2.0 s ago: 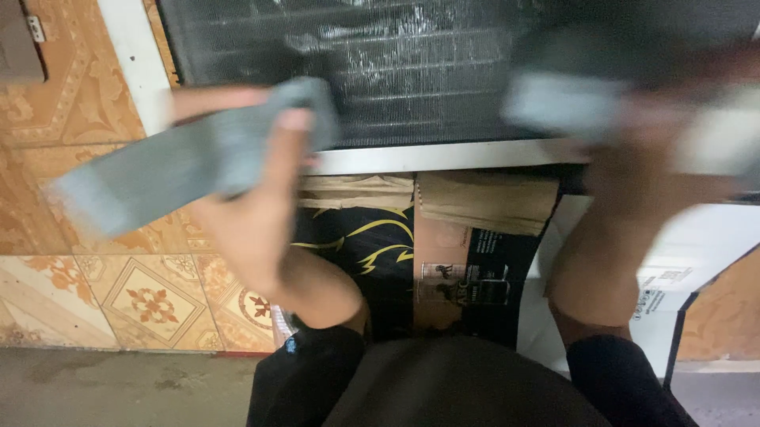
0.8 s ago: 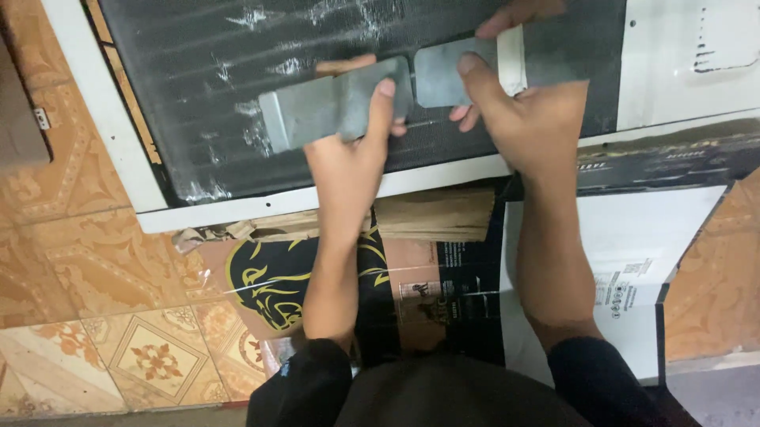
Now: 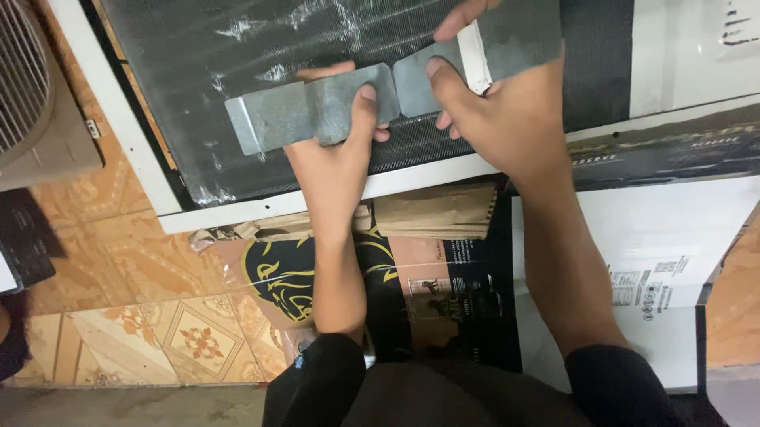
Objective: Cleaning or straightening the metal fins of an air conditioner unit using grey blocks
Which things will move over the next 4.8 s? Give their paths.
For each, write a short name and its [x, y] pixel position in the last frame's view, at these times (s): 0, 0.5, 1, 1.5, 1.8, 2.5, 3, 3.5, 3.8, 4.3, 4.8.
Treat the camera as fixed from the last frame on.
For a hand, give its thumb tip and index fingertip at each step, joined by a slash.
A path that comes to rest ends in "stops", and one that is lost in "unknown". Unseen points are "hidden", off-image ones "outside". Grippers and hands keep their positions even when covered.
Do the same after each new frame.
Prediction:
grey metal plate with white tape: [477, 57] [469, 63] [457, 58] [464, 62] [459, 65] [494, 47] [459, 63] [458, 62] [457, 61] [462, 54] [458, 61]
right hand: [437, 66]/[445, 31] [432, 67]/[441, 40] [421, 62]/[431, 33] [427, 62]/[432, 42] [426, 66]/[429, 42] [442, 41]/[441, 31] [424, 63]/[417, 47] [422, 61]/[416, 44] [420, 61]/[414, 38] [424, 53]/[420, 35] [424, 56]/[422, 33]

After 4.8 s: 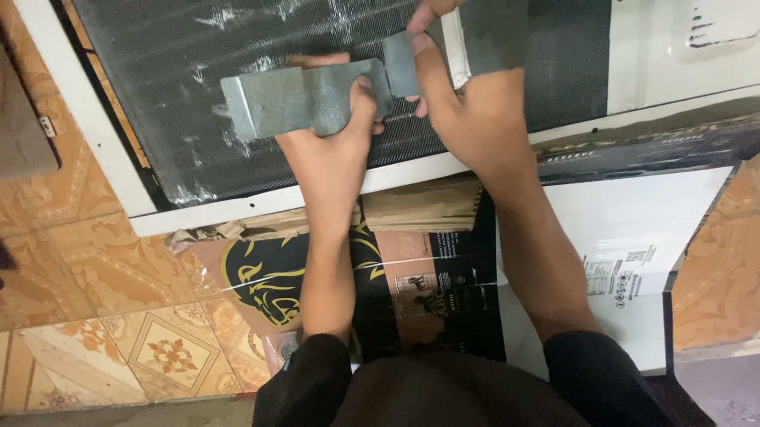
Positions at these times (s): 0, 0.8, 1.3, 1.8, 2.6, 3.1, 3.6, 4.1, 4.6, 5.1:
plain grey metal plate: [306, 100] [307, 98] [305, 100] [308, 101] [310, 100] [310, 100] [316, 106] [323, 126] [196, 152] [205, 121]
grey metal plate with white tape: [455, 47] [464, 42] [492, 30] [461, 47] [463, 52] [460, 58] [467, 66] [458, 95] [632, 36] [447, 98]
left hand: [364, 83]/[344, 62] [364, 87]/[344, 62] [364, 85]/[344, 62] [364, 86]/[347, 61] [366, 89]/[357, 63] [367, 91]/[355, 66] [370, 103]/[361, 74] [367, 117]/[369, 90] [247, 95]/[221, 72] [240, 68]/[225, 56]
right hand: [419, 42]/[418, 17] [424, 41]/[427, 17] [442, 29]/[446, 4] [426, 44]/[422, 16] [424, 54]/[414, 30] [427, 68]/[414, 43] [432, 83]/[424, 61] [428, 99]/[411, 99] [568, 1]/outside [490, 73]/[417, 8]

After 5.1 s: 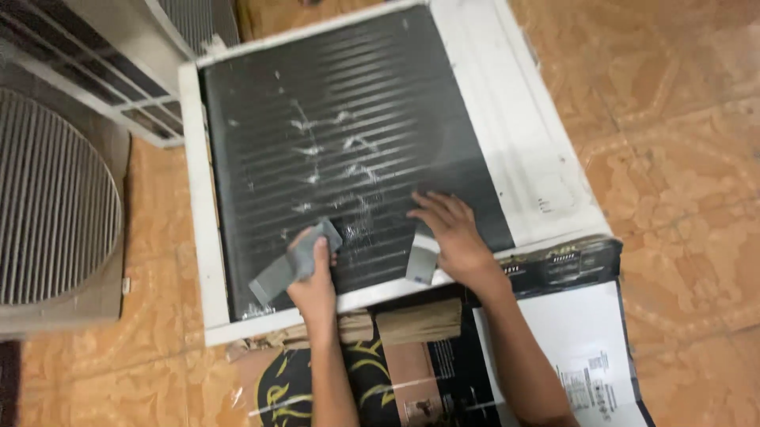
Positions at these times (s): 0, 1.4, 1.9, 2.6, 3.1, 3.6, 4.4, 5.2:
plain grey metal plate: [296, 261] [315, 255] [319, 257] [318, 257] [285, 271] [285, 262] [272, 255] [277, 252]
grey metal plate with white tape: [425, 247] [424, 245] [426, 249] [458, 214] [488, 235] [393, 239] [372, 235] [361, 235]
left hand: [322, 234]/[313, 231] [337, 246]/[330, 249] [341, 247]/[335, 246] [340, 246]/[321, 238] [313, 256]/[300, 249] [308, 255]/[304, 251] [304, 249]/[282, 231] [304, 245]/[289, 231]
right hand: [445, 236]/[407, 210] [450, 252]/[407, 220] [419, 254]/[397, 235] [450, 225]/[436, 213] [468, 241]/[468, 243] [377, 259]/[378, 243] [359, 245]/[352, 227] [349, 241]/[346, 229]

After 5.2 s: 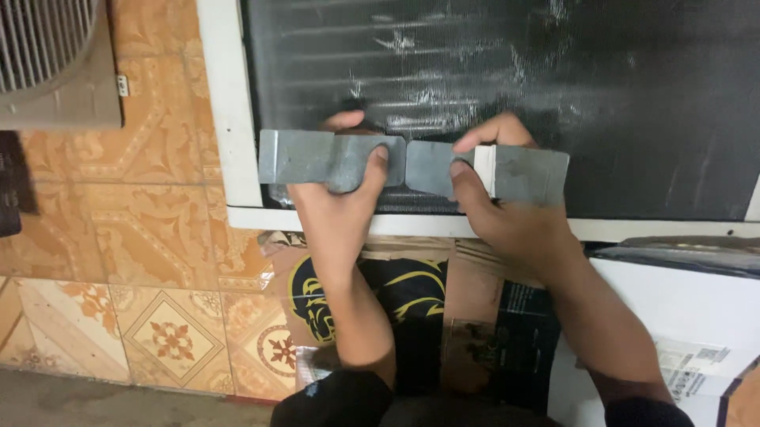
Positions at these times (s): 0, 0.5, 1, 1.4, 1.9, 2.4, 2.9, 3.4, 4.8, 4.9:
plain grey metal plate: [331, 160] [332, 160] [342, 166] [332, 164] [336, 168] [342, 167] [334, 164] [334, 167] [282, 168] [282, 169]
grey metal plate with white tape: [486, 171] [478, 169] [475, 170] [476, 174] [476, 174] [471, 174] [479, 174] [479, 182] stops
left hand: [379, 157]/[357, 125] [377, 155]/[357, 134] [381, 158]/[375, 134] [376, 156]/[368, 136] [376, 156]/[368, 138] [378, 159]/[373, 137] [380, 163]/[371, 142] [379, 164]/[371, 152] [334, 145]/[319, 134] [333, 146]/[318, 134]
right hand: [459, 172]/[462, 150] [451, 167]/[456, 146] [443, 170]/[455, 147] [445, 171]/[455, 148] [446, 170]/[455, 147] [443, 173]/[453, 148] [442, 175]/[460, 156] [441, 179]/[457, 167] [457, 177]/[464, 159] [456, 177]/[461, 159]

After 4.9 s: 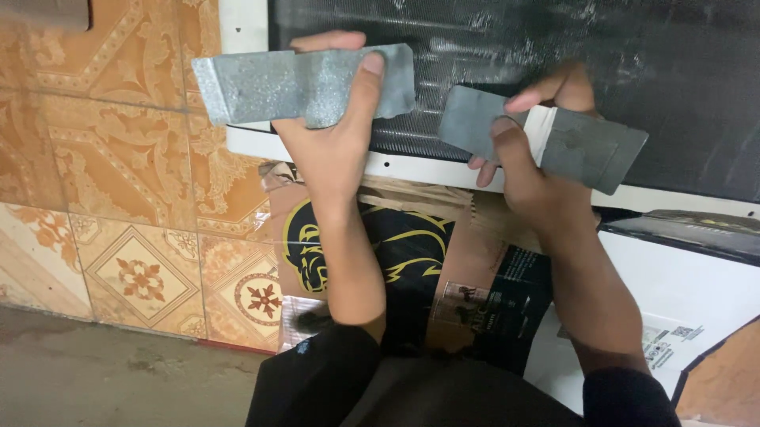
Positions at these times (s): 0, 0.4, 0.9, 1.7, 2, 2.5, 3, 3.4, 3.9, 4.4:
plain grey metal plate: [305, 85] [296, 87] [292, 87] [286, 100] [284, 88] [204, 115] [226, 106] [249, 104] [234, 99] [234, 107]
grey metal plate with white tape: [540, 135] [585, 187] [549, 166] [495, 174] [498, 175] [512, 147] [524, 123] [520, 124] [518, 124] [500, 124]
left hand: [372, 65]/[357, 46] [365, 60]/[345, 44] [359, 66]/[338, 48] [343, 69]/[328, 54] [346, 66]/[328, 48] [273, 86]/[229, 76] [281, 100]/[268, 141] [303, 100]/[278, 157] [283, 102]/[265, 140] [276, 123]/[256, 85]
right hand: [505, 127]/[521, 104] [555, 175]/[563, 160] [513, 152]/[532, 146] [467, 157]/[473, 147] [466, 167]/[477, 148] [479, 142]/[490, 117] [489, 121]/[506, 93] [484, 119]/[504, 91] [481, 123]/[500, 91] [469, 121]/[482, 94]

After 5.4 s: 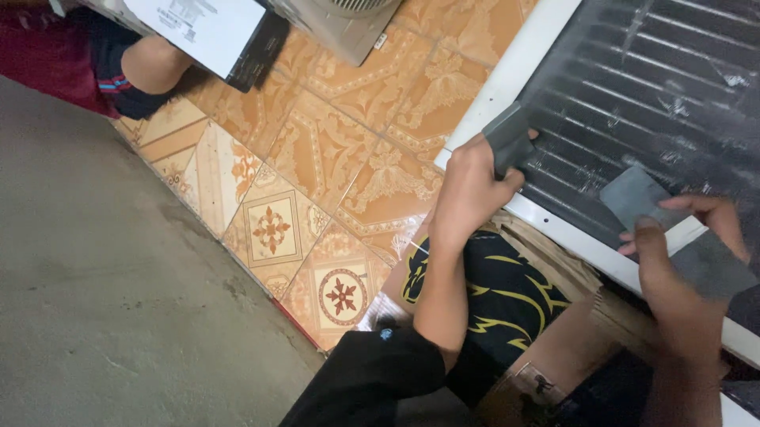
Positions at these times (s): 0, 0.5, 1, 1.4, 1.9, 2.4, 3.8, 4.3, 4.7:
plain grey metal plate: [508, 140] [500, 132] [498, 135] [581, 142] [630, 160] [644, 162] hidden hidden hidden
left hand: [511, 175]/[529, 134] [504, 166]/[521, 125] [515, 164]/[523, 132] [594, 185]/[609, 131] [628, 189]/[632, 147] [663, 197]/[679, 131] [684, 209]/[701, 154] [664, 198]/[692, 154] [653, 215]/[705, 166]
right hand: [650, 225]/[673, 208] [646, 218]/[665, 202] [628, 228]/[665, 208] [725, 246]/outside [735, 222]/[749, 204] outside/[756, 222] unknown

